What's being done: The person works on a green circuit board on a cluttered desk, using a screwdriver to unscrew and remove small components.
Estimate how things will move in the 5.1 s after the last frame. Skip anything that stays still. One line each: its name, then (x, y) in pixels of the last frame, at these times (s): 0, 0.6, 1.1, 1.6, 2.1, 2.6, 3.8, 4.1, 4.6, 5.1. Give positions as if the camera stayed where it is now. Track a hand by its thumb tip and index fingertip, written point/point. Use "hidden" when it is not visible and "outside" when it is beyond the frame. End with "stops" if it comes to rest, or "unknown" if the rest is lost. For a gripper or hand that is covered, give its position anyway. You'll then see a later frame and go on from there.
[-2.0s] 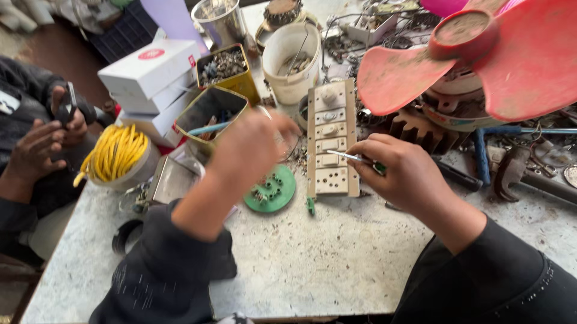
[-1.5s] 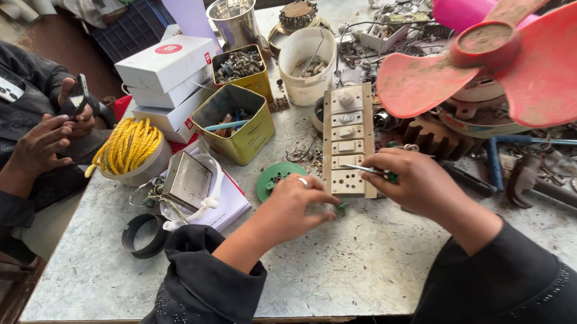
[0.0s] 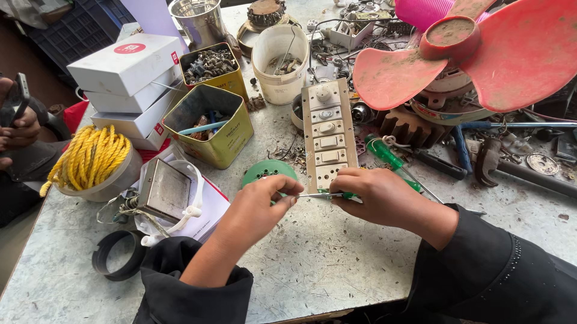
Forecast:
small green-handled screwdriver: (341, 194) (345, 185) (362, 160) (373, 175) (370, 178) (343, 184) (352, 182) (354, 189) (355, 193) (355, 197)
small brass terminal with screws: hidden hidden hidden hidden (357, 198) (340, 243) (330, 194) stops
left hand: (293, 200)/(295, 190) (313, 192)/(316, 182) (290, 184)/(293, 163) (263, 184)/(250, 169) (307, 200)/(307, 180) (334, 214)/(332, 201) (321, 199)/(328, 190) (332, 212)/(331, 195) (318, 198)/(325, 188) (319, 201)/(328, 190)
right hand: (336, 204)/(335, 193) (334, 199)/(329, 179) (350, 170)/(352, 156) (372, 193)/(368, 169) (367, 202)/(362, 192) (335, 200)/(331, 194) (341, 204)/(341, 195) (340, 204)/(343, 188) (338, 207)/(337, 185) (339, 211)/(341, 192)

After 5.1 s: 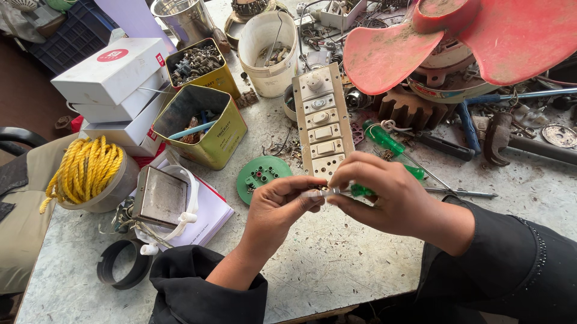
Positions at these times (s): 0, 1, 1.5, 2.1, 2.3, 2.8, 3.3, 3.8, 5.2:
small green-handled screwdriver: (350, 190) (351, 181) (347, 187) (348, 182) (349, 180) (348, 180) (348, 177) (349, 178) (340, 187)
small brass terminal with screws: (325, 192) (321, 190) (320, 194) (324, 193) (325, 191) (326, 196) (323, 199) (324, 197) (276, 163)
left hand: (315, 196)/(323, 183) (321, 197)/(323, 185) (316, 200)/(318, 190) (316, 197)/(319, 188) (316, 199)/(319, 187) (321, 206)/(318, 193) (327, 209)/(320, 195) (318, 204)/(319, 190) (274, 171)/(274, 157)
right hand: (334, 205)/(334, 186) (333, 197)/(334, 184) (332, 201)/(332, 185) (334, 199)/(333, 185) (336, 196)/(335, 182) (335, 198)/(332, 185) (336, 190)/(332, 190) (338, 198)/(332, 194) (341, 190)/(319, 176)

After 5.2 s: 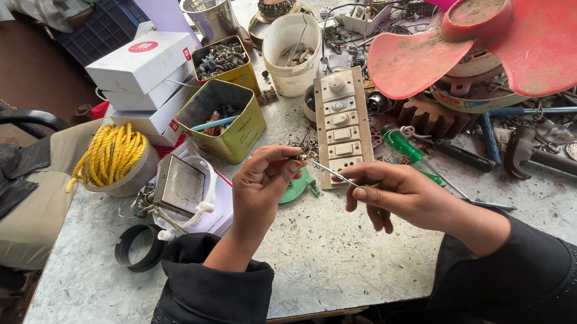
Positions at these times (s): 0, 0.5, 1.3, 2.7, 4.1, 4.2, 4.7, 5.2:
small green-handled screwdriver: (359, 187) (363, 188) (367, 194) (370, 196) (373, 186) (371, 191) (378, 193) (376, 192)
small brass terminal with screws: (301, 158) (302, 164) (308, 180) (313, 190) (305, 179) stops
left hand: (296, 167)/(296, 153) (298, 171)/(299, 160) (306, 186)/(304, 176) (310, 192)/(311, 185) (306, 188)/(304, 177) (304, 186)/(303, 176) (303, 189)/(303, 178) (304, 190)/(303, 178)
right hand: (361, 191)/(338, 175) (361, 194)/(339, 176) (360, 207)/(339, 187) (366, 207)/(341, 188) (378, 202)/(366, 177) (371, 207)/(366, 184) (385, 205)/(365, 190) (387, 206)/(363, 188)

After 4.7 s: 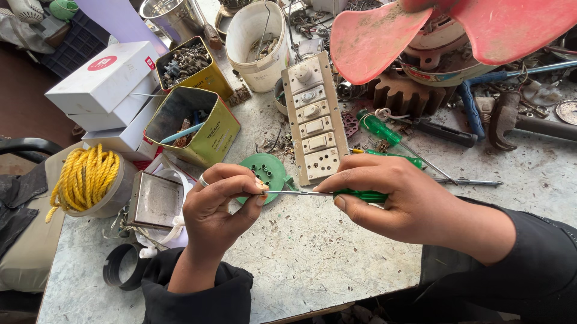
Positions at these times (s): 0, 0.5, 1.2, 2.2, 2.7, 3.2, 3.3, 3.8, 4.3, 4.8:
small green-handled screwdriver: (332, 193) (331, 192) (328, 185) (324, 192) (325, 194) (331, 196) (329, 192) (329, 190) (326, 190) (315, 182)
right hand: (340, 206)/(319, 193) (344, 206)/(317, 190) (335, 201)/(311, 179) (334, 210)/(314, 187) (331, 211)/(316, 190) (337, 205)/(320, 201) (330, 204)/(314, 191) (327, 198)/(320, 183) (326, 205)/(312, 188) (323, 193)/(298, 178)

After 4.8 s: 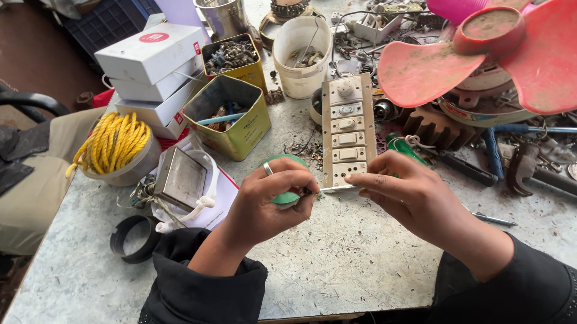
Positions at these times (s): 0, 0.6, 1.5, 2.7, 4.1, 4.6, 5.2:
left hand: (311, 199)/(314, 186) (304, 189)/(307, 178) (306, 187)/(306, 176) stops
right hand: (366, 198)/(348, 178) (376, 194)/(367, 173) (377, 191)/(374, 169) (374, 196)/(368, 171) (370, 191)/(361, 168) (368, 194)/(364, 172) (373, 198)/(375, 175)

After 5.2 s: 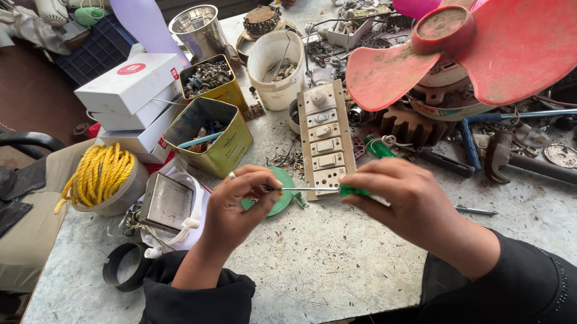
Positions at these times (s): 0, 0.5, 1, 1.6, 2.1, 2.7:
right hand: (346, 203)/(344, 180) (346, 209)/(341, 185) (350, 210)/(336, 188) (349, 210)/(336, 190) (350, 206)/(329, 190) (348, 206)/(338, 185)

